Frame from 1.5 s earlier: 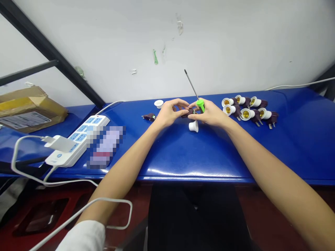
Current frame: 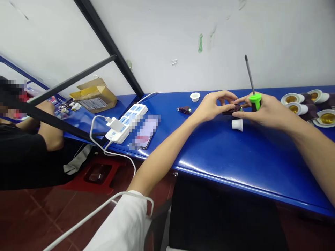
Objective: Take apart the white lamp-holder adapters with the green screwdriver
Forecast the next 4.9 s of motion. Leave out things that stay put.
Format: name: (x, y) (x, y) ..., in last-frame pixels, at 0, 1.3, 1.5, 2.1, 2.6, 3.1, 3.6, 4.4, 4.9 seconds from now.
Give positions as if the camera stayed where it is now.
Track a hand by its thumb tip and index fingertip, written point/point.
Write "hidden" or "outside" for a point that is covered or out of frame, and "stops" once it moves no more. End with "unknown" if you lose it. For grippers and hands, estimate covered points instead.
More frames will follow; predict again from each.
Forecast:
green-handled screwdriver: (255, 98) (252, 93) (253, 92) (261, 87) (274, 81) outside outside (250, 95) (259, 86)
dark brown plug base: (230, 110) (232, 103) (233, 103) (238, 101) (209, 98) (205, 95) (208, 96) stops
white plastic socket shell: (238, 125) (238, 125) (238, 125) (238, 125) (238, 125) (238, 125) (240, 116) (212, 101) (211, 102)
brass threaded ring: (239, 108) hidden hidden hidden (240, 107) (240, 107) (240, 107) (241, 107) (228, 106)
left hand: (236, 106)/(237, 102) (235, 102)/(236, 99) (235, 101)/(235, 97) (233, 108)/(234, 99) (207, 102)/(209, 95) (204, 101)/(207, 92) (246, 123)/(247, 112) (214, 103)/(216, 95) (207, 112)/(218, 97)
right hand: (232, 114)/(232, 106) (232, 111)/(232, 101) (233, 110)/(233, 100) (235, 105)/(236, 97) (244, 95)/(246, 89) (300, 65)/(307, 66) (296, 78)/(310, 77) (237, 109)/(240, 103) (241, 101)/(242, 95)

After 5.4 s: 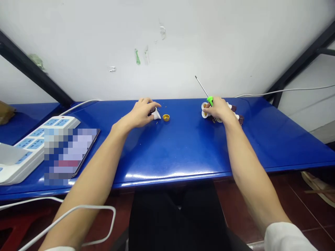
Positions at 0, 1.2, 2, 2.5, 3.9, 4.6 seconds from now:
green-handled screwdriver: (209, 99) (195, 96) (194, 100) (191, 106) (186, 111) (183, 109)
white and brown lamp-holder adapter: (207, 113) (164, 105) (156, 106) (156, 106) (162, 106) (155, 103)
left hand: (153, 116)/(161, 108) (163, 95)/(166, 104) (151, 94)/(156, 106) (153, 95)/(158, 104) (161, 99)/(160, 104) (156, 95)/(154, 100)
right hand: (205, 112)/(207, 109) (180, 103)/(189, 105) (193, 107)/(196, 105) (192, 105)/(190, 110) (189, 115)/(187, 110) (188, 114)/(182, 110)

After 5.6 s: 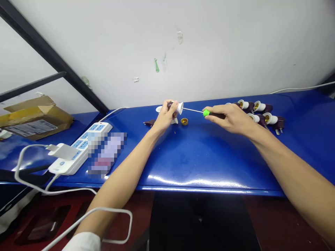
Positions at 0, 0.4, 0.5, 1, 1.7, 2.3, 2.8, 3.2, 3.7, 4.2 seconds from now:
right hand: (205, 117)/(203, 119) (206, 114)/(211, 126) (206, 116)/(206, 122) (206, 117)/(207, 116) (208, 114)/(205, 117) (207, 117)/(206, 113) (208, 116)/(204, 115) stops

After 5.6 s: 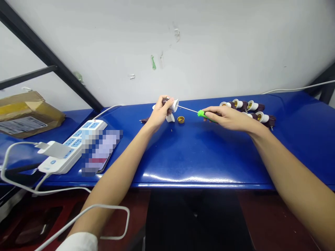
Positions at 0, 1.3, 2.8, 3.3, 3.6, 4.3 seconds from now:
green-handled screwdriver: (200, 113) (198, 111) (202, 119) (202, 123) (202, 123) (203, 120)
white and brown lamp-holder adapter: (172, 105) (168, 106) hidden (175, 110) stops
right hand: (202, 116)/(199, 116) (201, 115)/(195, 110) (199, 126)/(199, 121) (200, 126)/(199, 125) (199, 129)/(199, 125) (203, 122)/(198, 113)

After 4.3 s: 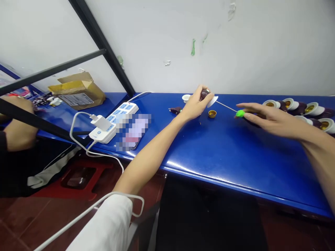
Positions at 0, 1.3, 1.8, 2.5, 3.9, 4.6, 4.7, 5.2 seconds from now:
green-handled screwdriver: (239, 114) (242, 123) (241, 118) (247, 105) (243, 103) stops
white and brown lamp-holder adapter: (209, 98) (201, 93) (201, 92) (200, 89) (207, 93) stops
left hand: (213, 94)/(210, 95) (205, 82)/(199, 90) (205, 82)/(200, 90) (204, 78)/(197, 90) (211, 82)/(206, 90) stops
right hand: (240, 115)/(234, 106) (241, 124)/(235, 118) (241, 120)/(236, 114) (245, 111)/(242, 104) (246, 107)/(236, 104) (246, 107)/(237, 107) stops

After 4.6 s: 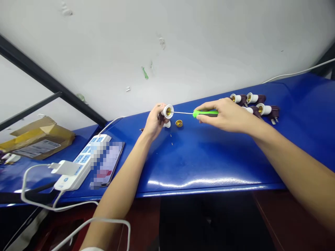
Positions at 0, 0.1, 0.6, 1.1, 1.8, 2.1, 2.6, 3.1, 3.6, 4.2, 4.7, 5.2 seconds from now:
right hand: (198, 117)/(194, 117) (198, 117)/(194, 117) (198, 117)/(194, 119) (195, 120)/(210, 130) (196, 119)/(196, 118) (199, 120)/(195, 124) (199, 117)/(192, 116) (199, 120)/(196, 125) (197, 121)/(197, 123) (200, 122)/(197, 120) (196, 115)/(197, 122) (196, 115)/(196, 119)

